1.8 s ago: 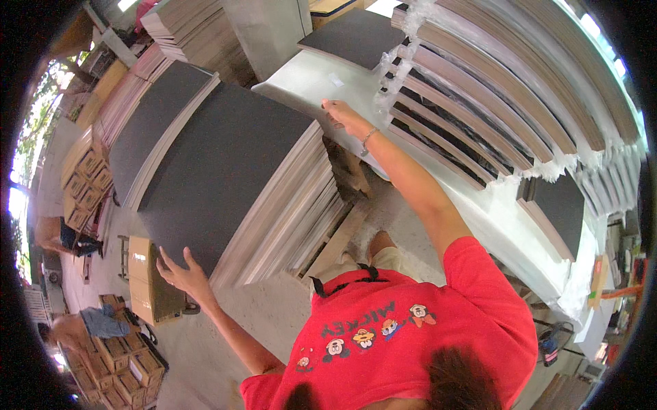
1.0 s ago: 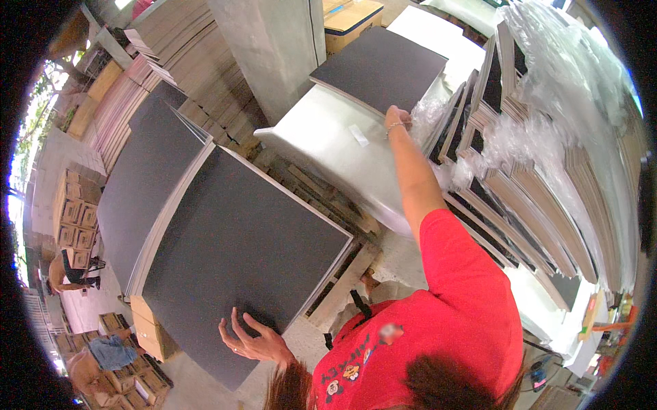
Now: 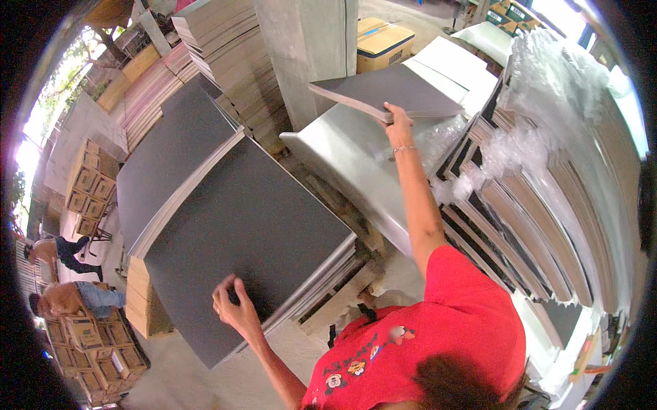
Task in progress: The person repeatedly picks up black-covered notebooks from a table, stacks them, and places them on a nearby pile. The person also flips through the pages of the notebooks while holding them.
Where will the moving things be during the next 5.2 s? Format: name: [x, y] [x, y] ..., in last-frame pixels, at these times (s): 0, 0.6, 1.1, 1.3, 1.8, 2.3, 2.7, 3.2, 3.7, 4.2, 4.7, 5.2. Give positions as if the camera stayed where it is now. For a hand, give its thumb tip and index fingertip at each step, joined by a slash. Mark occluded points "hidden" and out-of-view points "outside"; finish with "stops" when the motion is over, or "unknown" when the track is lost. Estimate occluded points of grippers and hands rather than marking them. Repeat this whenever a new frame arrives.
stack of black-faced boards: [388, 94] [380, 124] [369, 121] [347, 135] [249, 255] [248, 266] [227, 246] [226, 259] [223, 261] [236, 262] [236, 257] [246, 284]
left hand: [239, 279]/[230, 274] [344, 130]/[340, 133] [333, 112]/[319, 105] [296, 120]/[274, 110] [144, 335]/[150, 315] [161, 321]/[162, 311] [161, 304]/[165, 298] [172, 303]/[159, 302] [186, 317]/[191, 309] [182, 319]/[187, 315] [181, 318]/[187, 312] [180, 333]/[184, 325]
right hand: [386, 104]/[393, 112] [403, 143]/[393, 148] [418, 137]/[417, 133] [417, 124]/[414, 120] [305, 307]/[337, 249] [259, 318]/[294, 283] [295, 292]/[297, 296] [326, 192]/[330, 189] [326, 191]/[334, 193] [321, 191]/[333, 187] [317, 189]/[333, 186] [341, 261]/[356, 235]

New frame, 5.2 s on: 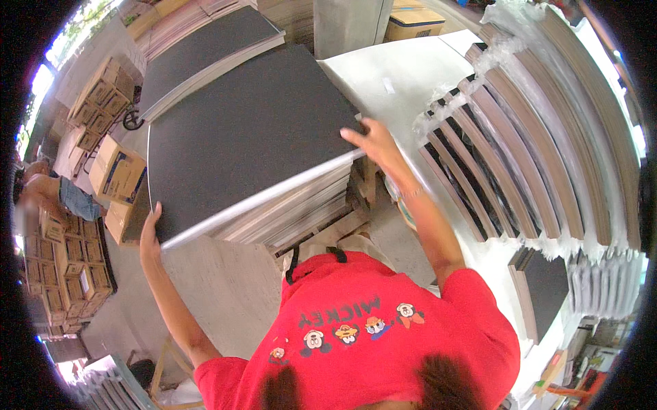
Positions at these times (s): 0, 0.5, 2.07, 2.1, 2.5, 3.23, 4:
stack of black-faced boards: [249, 141] [262, 162] [531, 332] [535, 330] [535, 317] [553, 324] [568, 321]
left hand: [160, 204]/[165, 204] [152, 198]/[164, 197] [533, 297]/[528, 277] [537, 296]/[533, 276] [534, 294]/[533, 271] [543, 311]/[547, 274] [557, 336]/[567, 311]
right hand: [344, 133]/[359, 125] [349, 114]/[361, 118] [522, 389]/[523, 384] [525, 389]/[527, 384] [531, 371]/[539, 369] [587, 329]/[594, 308] [576, 330]/[566, 303]

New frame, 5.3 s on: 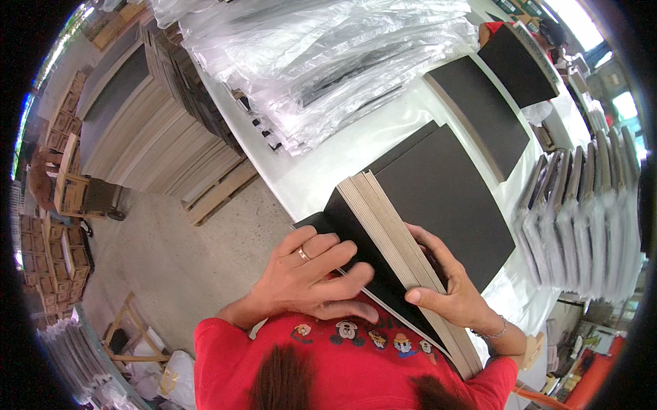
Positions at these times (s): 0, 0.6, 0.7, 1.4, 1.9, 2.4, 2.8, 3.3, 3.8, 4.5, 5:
stack of black-faced boards: [390, 261] [391, 262] [392, 263] [399, 264] [397, 266] [398, 266] [394, 272] [390, 273] stops
left hand: [372, 323]/[392, 262] [370, 321]/[386, 257] [369, 321]/[383, 258] [366, 325]/[377, 269] [368, 323]/[375, 264] [367, 322]/[370, 264] [380, 332]/[407, 266] [364, 342]/[389, 272] [365, 339]/[387, 275] [377, 348]/[405, 272] [376, 344]/[397, 277]

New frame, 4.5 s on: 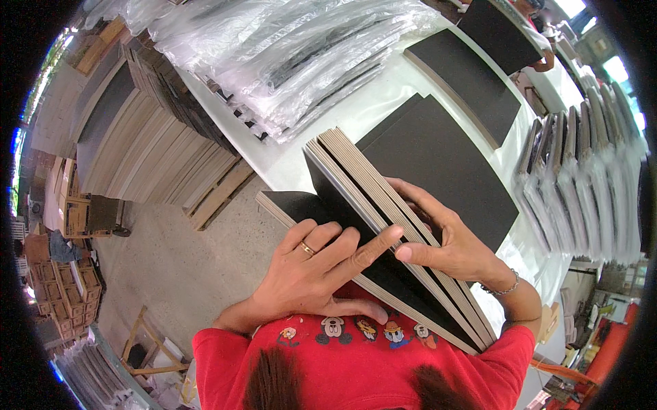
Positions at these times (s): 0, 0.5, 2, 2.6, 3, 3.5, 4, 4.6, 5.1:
left hand: [372, 322]/[389, 233] [372, 318]/[381, 240] [373, 324]/[388, 237] [375, 319]/[383, 244] [373, 319]/[384, 244] [378, 318]/[375, 249] [378, 325]/[391, 235] [374, 324]/[387, 241] [395, 324]/[400, 238]
right hand: [399, 254]/[390, 183] [404, 255]/[391, 182] [405, 259]/[393, 182] [408, 257]/[397, 181] [406, 258]/[398, 181] [409, 254]/[398, 179] [413, 250]/[396, 180] [407, 252]/[398, 180] [416, 248]/[398, 178]

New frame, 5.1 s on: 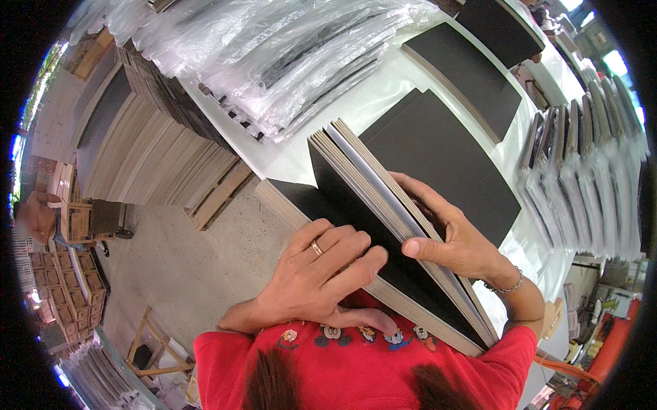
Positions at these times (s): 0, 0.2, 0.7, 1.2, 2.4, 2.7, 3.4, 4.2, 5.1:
stack of black-faced boards: [378, 236] [379, 234] [380, 231] [379, 233] [382, 232] [384, 232] [415, 276] [456, 314] [390, 242]
left hand: [391, 328]/[395, 241] [394, 319]/[404, 223] [393, 318]/[401, 226] [387, 321]/[398, 229] [387, 312]/[395, 230] [385, 313]/[395, 233] [403, 272]/[404, 223] [460, 278]/[475, 232] [352, 283]/[410, 228]

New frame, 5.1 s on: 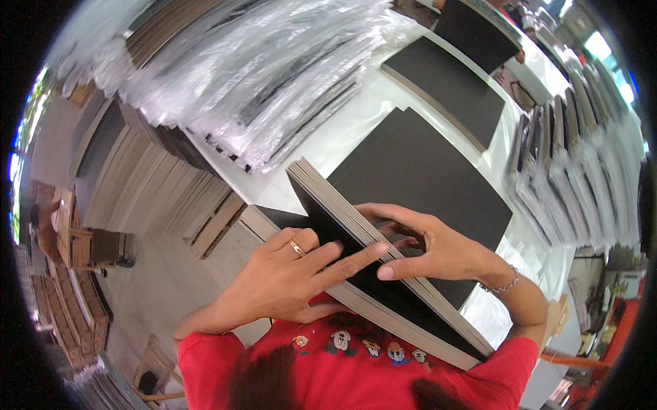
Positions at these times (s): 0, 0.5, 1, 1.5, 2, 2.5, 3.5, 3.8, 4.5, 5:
left hand: [335, 301]/[382, 248] [337, 300]/[377, 250] [325, 304]/[371, 260] [331, 301]/[372, 261] [333, 298]/[367, 266] [350, 309]/[373, 237] [347, 309]/[366, 247] [346, 306]/[366, 248] [345, 315]/[376, 249] [348, 310]/[373, 253]

